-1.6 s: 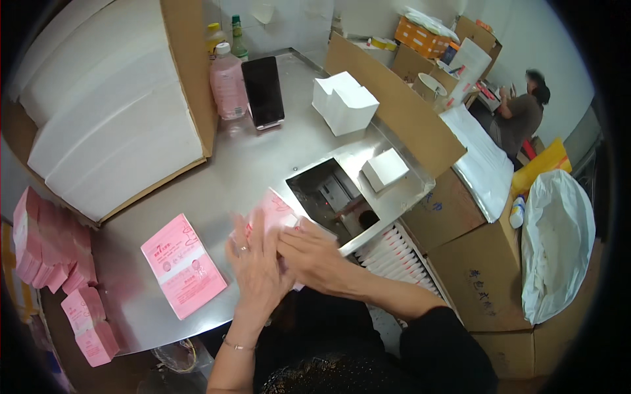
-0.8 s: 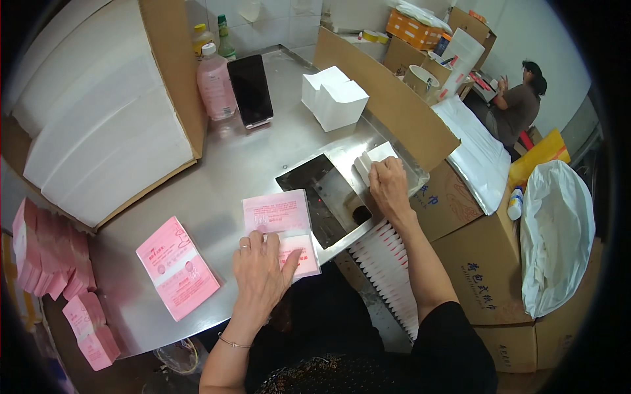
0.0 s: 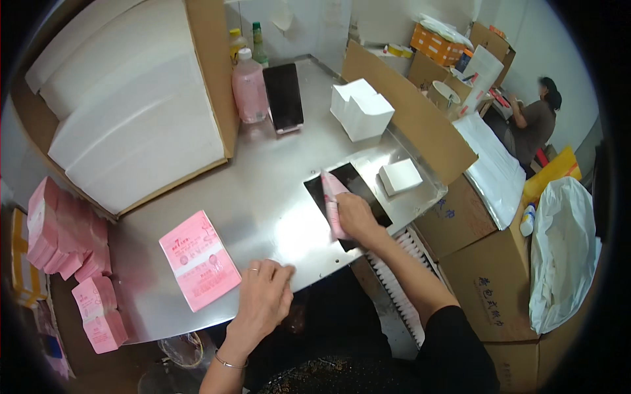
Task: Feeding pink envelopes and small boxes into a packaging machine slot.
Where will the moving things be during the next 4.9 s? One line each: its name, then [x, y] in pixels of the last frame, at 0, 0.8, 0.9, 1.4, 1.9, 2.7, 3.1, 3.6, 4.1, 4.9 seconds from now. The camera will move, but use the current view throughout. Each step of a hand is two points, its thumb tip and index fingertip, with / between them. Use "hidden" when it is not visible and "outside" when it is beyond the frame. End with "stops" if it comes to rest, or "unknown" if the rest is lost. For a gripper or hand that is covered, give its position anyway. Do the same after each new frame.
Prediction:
pink printed pouch: [335, 204] [371, 219] hidden hidden hidden hidden hidden hidden hidden hidden
pink printed pouch: [200, 260] [288, 244] [293, 245] [299, 222] [293, 236] [313, 242] [296, 212] [367, 216] [367, 216] hidden
pink printed pouch: hidden hidden hidden hidden hidden hidden [192, 258] [192, 258] [189, 246] [186, 247]
short stack of white tissues: [400, 176] [400, 176] [400, 176] [400, 176] [400, 176] [400, 176] [400, 176] [402, 174] [397, 83] hidden
tall stack of white tissues: [369, 115] [369, 115] [369, 115] [369, 115] [369, 115] [369, 115] [369, 115] [369, 115] [369, 115] [394, 159]
tall stack of white tissues: [350, 98] [350, 98] [350, 98] [350, 98] [350, 98] [350, 98] [350, 98] [350, 98] [350, 98] [369, 136]
left hand: [286, 283]/[288, 261] [295, 263]/[292, 258] [301, 261]/[298, 256] [312, 263]/[291, 227] [306, 252]/[288, 229] [309, 264]/[306, 244] [304, 267]/[302, 225] [226, 269]/[208, 238] [189, 268]/[184, 268] [187, 268]/[184, 269]
right hand: [330, 208]/[329, 205] [391, 179]/[392, 176] [394, 180]/[394, 170] [300, 248]/[295, 234] [389, 181]/[394, 182] [395, 181]/[392, 168] [299, 227]/[297, 216] [377, 193]/[390, 182] [387, 98]/[389, 90] [366, 116]/[371, 121]

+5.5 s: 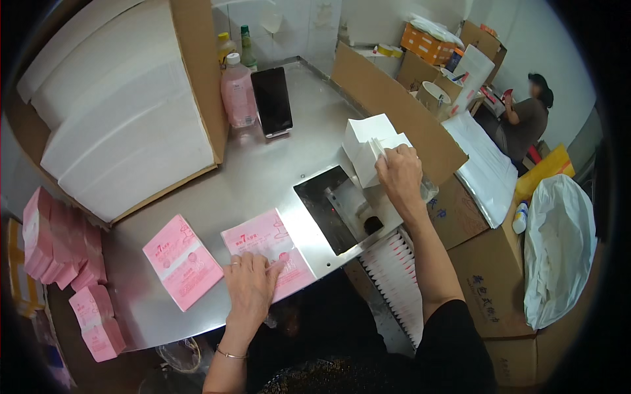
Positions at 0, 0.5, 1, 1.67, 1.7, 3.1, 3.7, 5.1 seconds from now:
pink printed pouch: [267, 255] [286, 246] [289, 251] [288, 250] [290, 249] hidden hidden hidden
pink printed pouch: hidden hidden hidden [187, 261] [187, 261] [297, 244] hidden [296, 216]
folded white tissues: hidden hidden [390, 149] [294, 274] [291, 268] hidden hidden hidden
left hand: [280, 267]/[268, 268] [301, 275]/[282, 244] [304, 270]/[286, 246] [288, 277]/[282, 245] [287, 275]/[281, 241] [296, 275]/[280, 243] [310, 262]/[289, 240] [298, 268]/[291, 230]
right hand: [381, 159]/[385, 156] [296, 261]/[291, 249] [379, 159]/[383, 156] [304, 281]/[292, 267] [299, 277]/[288, 263] [301, 276]/[291, 259] [377, 162]/[383, 163] [297, 227]/[297, 216]

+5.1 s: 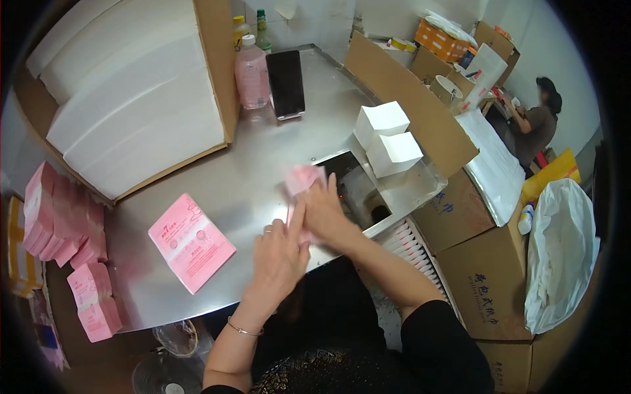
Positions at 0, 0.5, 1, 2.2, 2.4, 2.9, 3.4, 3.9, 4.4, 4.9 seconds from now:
pink printed pouch: [306, 200] [369, 211] hidden hidden hidden hidden hidden hidden hidden hidden
pink printed pouch: [192, 242] [194, 236] [313, 228] [312, 229] [311, 222] [310, 228] [310, 226] [293, 193] [367, 209] [367, 209]
pink printed pouch: hidden hidden [208, 225] [208, 225] [208, 225] [208, 225] [208, 225] [208, 225] [235, 208] [279, 216]
folded white tissues: hidden [399, 146] [360, 163] [322, 251] [322, 250] [322, 249] [320, 246] hidden hidden hidden
folded white tissues: hidden hidden hidden [342, 188] [316, 223] hidden hidden hidden hidden hidden
left hand: [304, 252]/[301, 213] [195, 262]/[189, 249] [309, 259]/[311, 234] [309, 255]/[303, 228] [308, 257]/[300, 219] [306, 258]/[299, 226] [305, 258]/[300, 227] [305, 245]/[295, 202] [240, 242]/[241, 216] [273, 253]/[285, 229]
right hand: [306, 212]/[306, 200] [385, 158]/[389, 153] [361, 195]/[355, 180] [353, 215]/[346, 198] [320, 241]/[309, 223] [387, 162]/[394, 146] [393, 159]/[394, 148] [299, 212]/[296, 202] [370, 165]/[380, 150] [384, 160]/[393, 160]

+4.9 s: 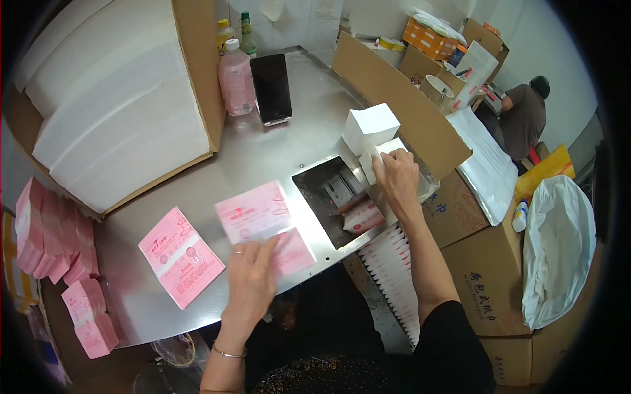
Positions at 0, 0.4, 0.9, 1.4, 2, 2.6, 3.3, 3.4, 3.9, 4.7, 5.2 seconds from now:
pink printed pouch: [264, 229] [293, 240] [278, 230] [290, 237] [316, 204] [353, 199] hidden hidden hidden hidden hidden
pink printed pouch: hidden hidden hidden hidden [182, 255] [178, 245] [278, 235] [281, 234] [307, 235] [342, 199] [359, 212]
pink printed pouch: hidden hidden hidden hidden hidden hidden hidden hidden [183, 258] [182, 251] [295, 241]
left hand: [262, 264]/[273, 238] [289, 257]/[289, 251] [290, 256]/[276, 220] [298, 255]/[276, 242] [280, 270]/[279, 238] [188, 274]/[185, 254] [293, 255]/[280, 226] [290, 253]/[281, 226] [305, 259]/[295, 241] [205, 282]/[202, 267] [283, 263]/[281, 230]
right hand: [373, 161]/[382, 161] [380, 168]/[379, 153] [295, 238]/[289, 227] [385, 169]/[385, 158] [312, 208]/[310, 202] [380, 166]/[383, 163] [311, 237]/[304, 221] [352, 196]/[352, 179] [383, 175]/[380, 163] [353, 193]/[354, 184] [385, 176]/[381, 159]

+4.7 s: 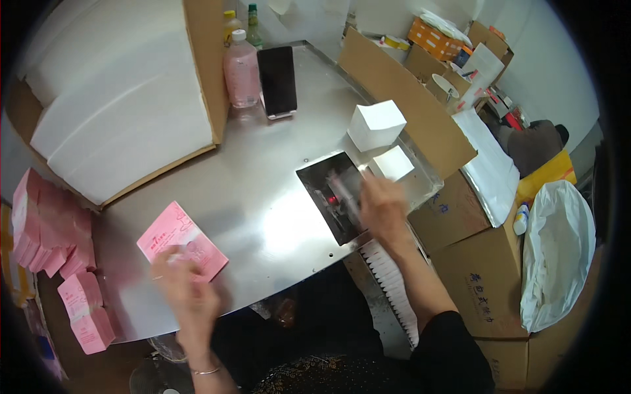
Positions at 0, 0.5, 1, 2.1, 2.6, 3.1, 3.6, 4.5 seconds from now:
pink printed pouch: [347, 195] [364, 209] hidden hidden hidden hidden hidden hidden
pink printed pouch: [182, 245] [300, 237] [276, 230] [309, 235] [309, 235] [306, 242] [332, 196] hidden
tall stack of white tissues: [391, 164] [391, 164] [391, 164] [391, 164] [391, 164] [391, 164] [391, 164] [436, 173]
folded white tissues: hidden hidden hidden [409, 153] [390, 161] [318, 212] hidden hidden
left hand: [205, 278]/[203, 262] [286, 259]/[286, 226] [293, 251]/[282, 218] [306, 257]/[303, 233] [306, 257]/[302, 234] [297, 266]/[291, 236] [278, 281]/[283, 258] [183, 263]/[179, 261]
right hand: [358, 190]/[360, 181] [391, 174]/[387, 156] [308, 232]/[304, 224] [404, 169]/[405, 154] [385, 168]/[387, 171] [337, 235]/[327, 217] [334, 197]/[334, 197] [412, 170]/[413, 164]

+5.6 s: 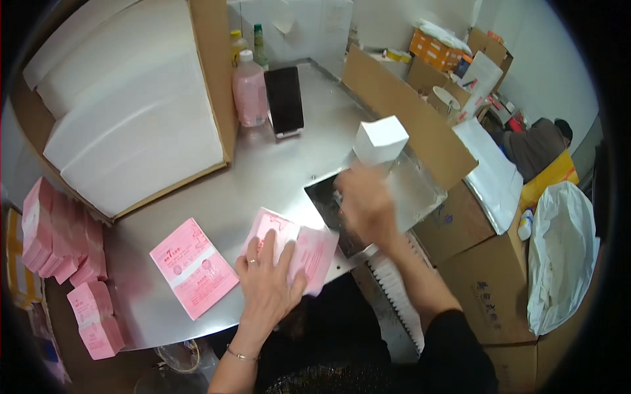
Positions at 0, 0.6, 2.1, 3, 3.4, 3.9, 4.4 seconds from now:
pink printed pouch: [288, 250] [296, 242] [340, 211] [378, 233] hidden hidden hidden
pink printed pouch: hidden hidden [200, 262] [195, 251] [295, 245] [304, 227] [309, 246]
tall stack of white tissues: [381, 140] [401, 154] [407, 174] stops
left hand: [304, 273]/[293, 244] [314, 267]/[297, 244] [298, 283]/[297, 248] [216, 274]/[213, 263] [305, 268]/[298, 261] [322, 269]/[309, 231] [324, 264]/[307, 241]
right hand: [348, 199]/[349, 183] [391, 171]/[403, 146] [337, 217]/[335, 210] [393, 181]/[404, 166] [404, 179]/[405, 172] [308, 251]/[303, 235] [400, 178]/[405, 176]

